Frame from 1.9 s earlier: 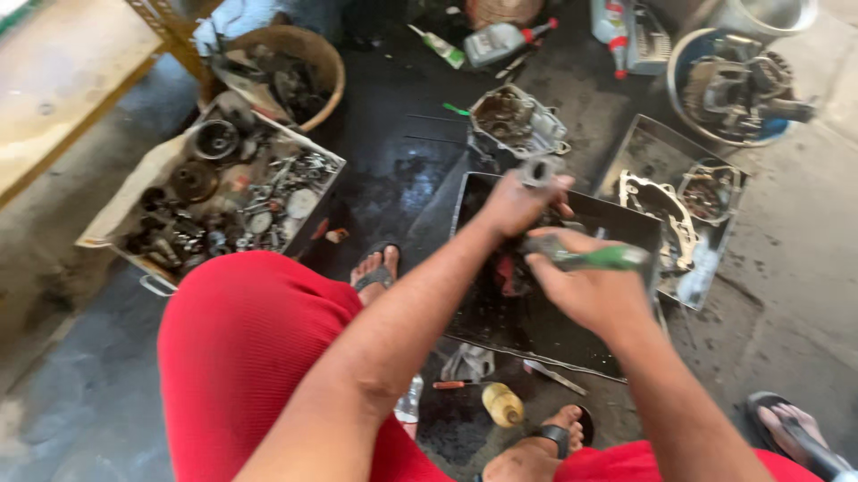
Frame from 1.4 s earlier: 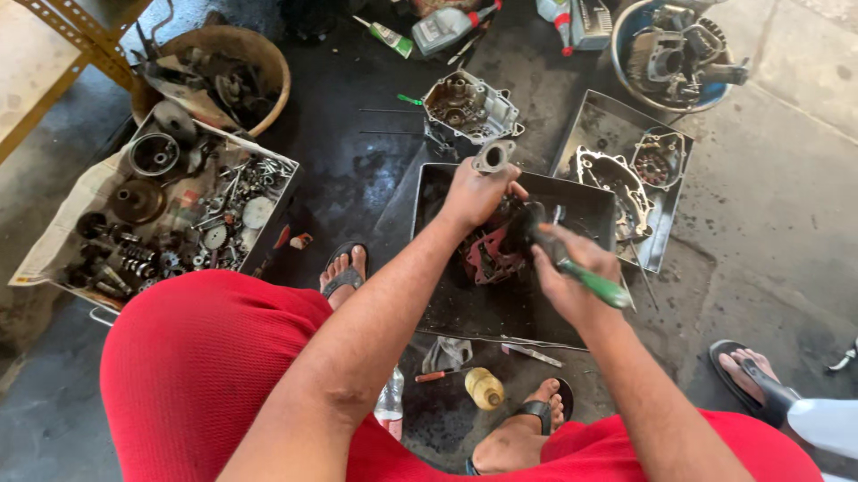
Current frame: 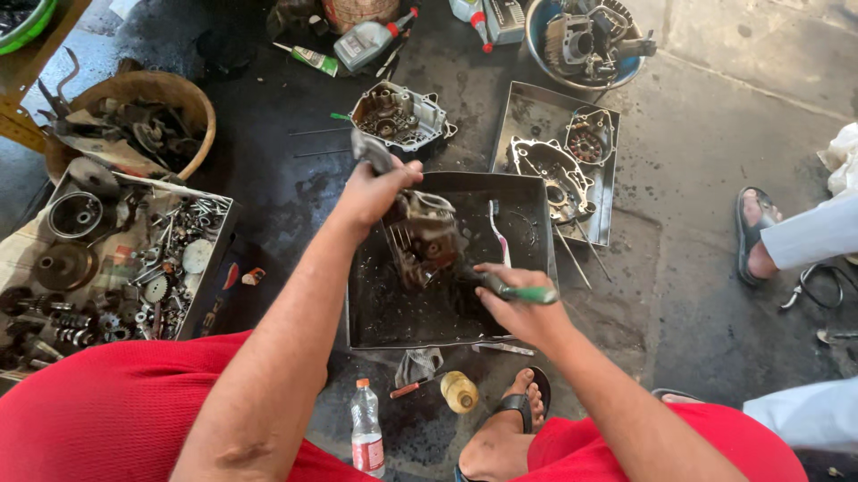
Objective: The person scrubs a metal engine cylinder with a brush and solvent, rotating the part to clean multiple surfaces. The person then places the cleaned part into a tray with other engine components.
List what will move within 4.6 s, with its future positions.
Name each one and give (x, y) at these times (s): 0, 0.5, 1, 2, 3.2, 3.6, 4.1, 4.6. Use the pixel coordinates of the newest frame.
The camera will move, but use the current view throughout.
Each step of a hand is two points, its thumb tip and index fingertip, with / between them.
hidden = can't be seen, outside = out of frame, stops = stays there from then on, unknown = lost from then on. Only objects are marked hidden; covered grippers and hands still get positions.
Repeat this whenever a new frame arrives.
finned metal cylinder head with intake pipe: (424, 234) (418, 230) (410, 221) (424, 222) (420, 256) (396, 259) (397, 254) (416, 247)
green-handled cleaning brush: (507, 288) (504, 272) (457, 279) (453, 283) (491, 228) (461, 241) (458, 247) (481, 241)
left hand: (416, 164)/(414, 171) (404, 172)/(402, 172) (395, 165)/(383, 166) (406, 164)/(401, 165) (445, 203)/(444, 208) (414, 197)/(414, 208) (419, 190)/(419, 200) (432, 165)/(413, 184)
right hand: (482, 293)/(479, 268) (458, 272)/(461, 248) (417, 277)/(417, 250) (424, 285)/(422, 257) (450, 247)/(447, 222) (433, 255)/(431, 234) (434, 252)/(432, 225) (446, 239)/(446, 212)

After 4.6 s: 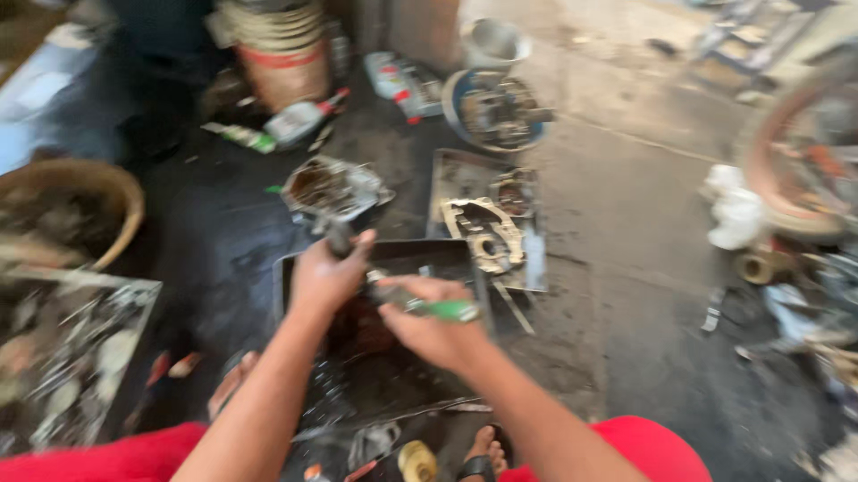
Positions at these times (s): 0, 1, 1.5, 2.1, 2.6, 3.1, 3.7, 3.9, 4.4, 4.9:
finned metal cylinder head with intake pipe: (362, 315) (372, 314) (370, 316) (364, 310) (376, 295) (372, 290) (374, 283) (386, 288) (384, 294) (377, 306)
green-handled cleaning brush: (422, 305) (472, 245) (441, 261) (456, 314) (443, 366) (433, 333) (403, 339) (406, 315) (440, 365) (465, 344)
left hand: (370, 235)/(354, 252) (384, 244)/(377, 256) (376, 244)/(371, 251) (364, 230)/(363, 246) (347, 229)/(356, 244) (341, 230)/(343, 249) (340, 229)/(341, 244) (354, 231)/(351, 250) (345, 230)/(344, 249) (347, 245)/(344, 260)
right hand: (388, 308)/(386, 281) (413, 271)/(416, 249) (415, 273)/(418, 256) (414, 296)/(421, 272) (406, 347)/(410, 321) (397, 321)/(401, 294) (373, 329)/(387, 319) (386, 340)/(399, 335) (397, 365)/(406, 348) (435, 357)/(444, 349)

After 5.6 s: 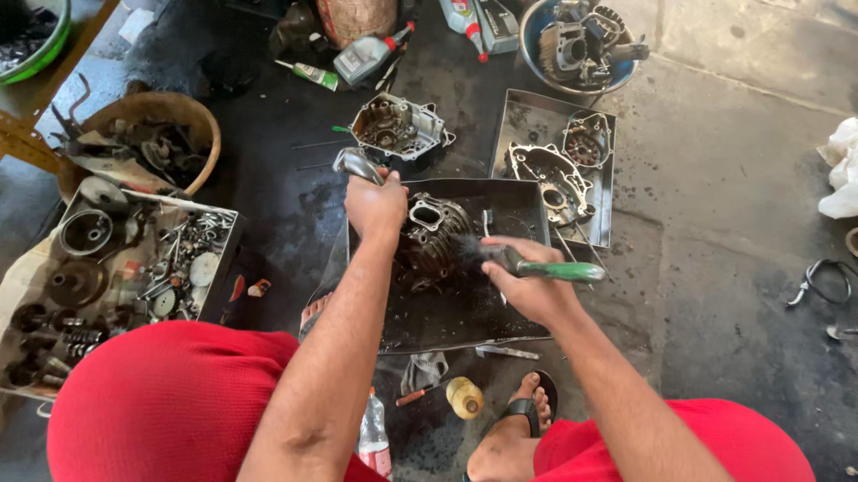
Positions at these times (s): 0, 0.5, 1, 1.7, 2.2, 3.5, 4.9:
finned metal cylinder head with intake pipe: (429, 241) (434, 247) (429, 248) (444, 274) (460, 284) (446, 282) (420, 267)
green-handled cleaning brush: (530, 265) (533, 231) (541, 237) (569, 228) (546, 236) (541, 266) (528, 273)
left hand: (396, 173)/(385, 178) (406, 175)/(393, 176) (408, 176)/(398, 179) (449, 203)/(445, 219) (479, 208)/(463, 216) (469, 213)/(452, 233) (410, 187)/(395, 180)
right hand: (480, 263)/(481, 237) (488, 242)/(487, 217) (484, 239)/(485, 219) (509, 217)/(514, 192) (490, 233)/(501, 212) (503, 249)/(505, 247) (498, 278)/(492, 256)

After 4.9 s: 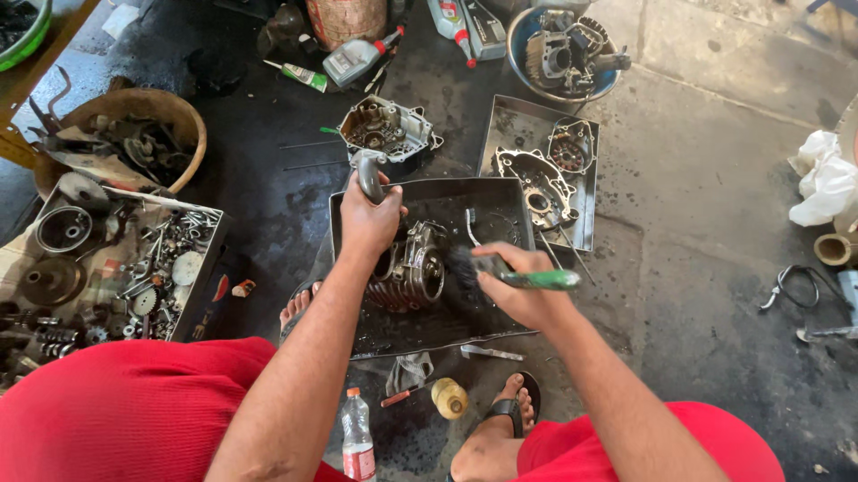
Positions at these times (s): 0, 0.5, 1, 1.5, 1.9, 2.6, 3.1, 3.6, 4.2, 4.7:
finned metal cylinder head with intake pipe: (406, 268) (405, 266) (409, 263) (409, 255) (413, 257) (407, 241) (404, 236) (402, 236) (402, 238) (400, 265)
green-handled cleaning brush: (512, 274) (502, 281) (476, 284) (475, 304) (475, 333) (485, 305) (491, 302) (494, 277) (494, 270) (513, 272)
left hand: (397, 188)/(383, 182) (396, 186)/(383, 179) (390, 185)/(376, 180) (387, 186)/(374, 182) (385, 186)/(371, 182) (363, 179)/(346, 177) (375, 188)/(348, 186) (374, 188)/(344, 185) (370, 189)/(335, 194) (378, 213)/(332, 203)
right hand: (483, 278)/(477, 257) (471, 269)/(470, 246) (454, 272)/(449, 244) (440, 280)/(441, 250) (462, 326)/(455, 293) (462, 291)/(457, 267) (468, 302)/(462, 276) (469, 267)/(466, 242) (466, 263)/(466, 240) (476, 270)/(473, 252)

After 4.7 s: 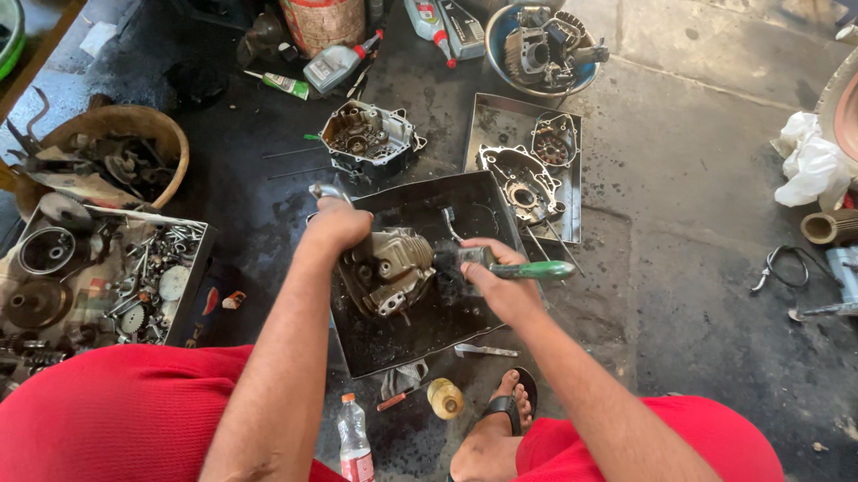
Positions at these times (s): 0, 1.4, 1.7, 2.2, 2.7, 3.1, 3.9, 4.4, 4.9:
finned metal cylinder head with intake pipe: (391, 268) (405, 267) (410, 262) (413, 255) (416, 249) (415, 248) (408, 253) stops
green-handled cleaning brush: (503, 268) (503, 294) (496, 291) (478, 342) (448, 384) (477, 357) (505, 335) (488, 304) (485, 300)
left hand: (366, 216)/(320, 209) (388, 201)/(384, 210) (398, 185)/(338, 202) (395, 200)/(340, 214) (396, 192)/(330, 219) (392, 196)/(335, 226) (382, 204)/(330, 232) (377, 207)/(330, 233) (378, 210)/(331, 235)
right hand: (466, 268)/(462, 251) (461, 296)/(461, 279) (463, 289)/(463, 268) (455, 310)/(456, 282) (435, 349)/(436, 324) (458, 320)/(462, 296) (484, 311)/(491, 283) (459, 294)/(468, 278) (445, 293)/(460, 281)

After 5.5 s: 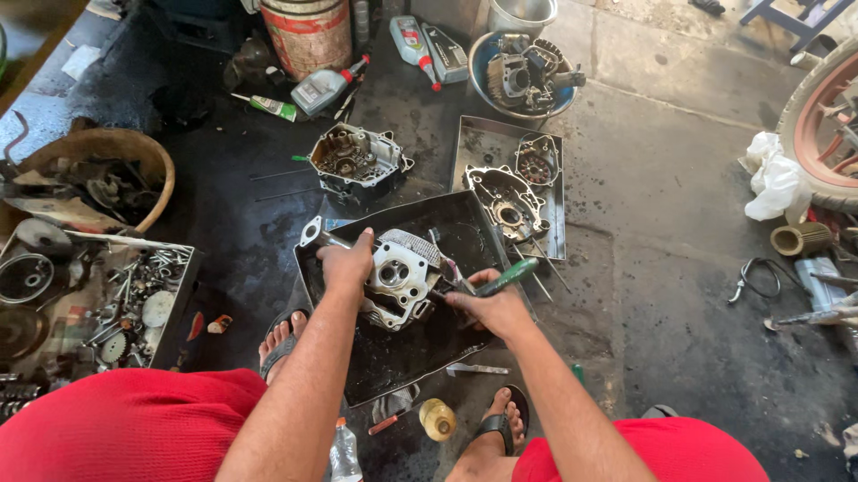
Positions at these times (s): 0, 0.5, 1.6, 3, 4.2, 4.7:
finned metal cylinder head with intake pipe: (397, 278) (400, 277) (410, 262) (402, 278) (406, 299) (409, 302)
green-handled cleaning brush: (493, 285) (496, 259) (521, 281) stops
pink and white toothbrush: (450, 265) (450, 265) (491, 296) (464, 290) (489, 268) (500, 244)
left hand: (371, 230)/(321, 257) (371, 232)/(314, 250) (371, 253)/(322, 277) (422, 254)/(385, 229) (407, 249)/(401, 250) (415, 256)/(408, 257)
right hand: (455, 297)/(475, 286) (458, 272)/(467, 250) (479, 295)/(485, 271) (446, 322)/(444, 287) (480, 314)/(454, 284) (496, 295)/(476, 269)

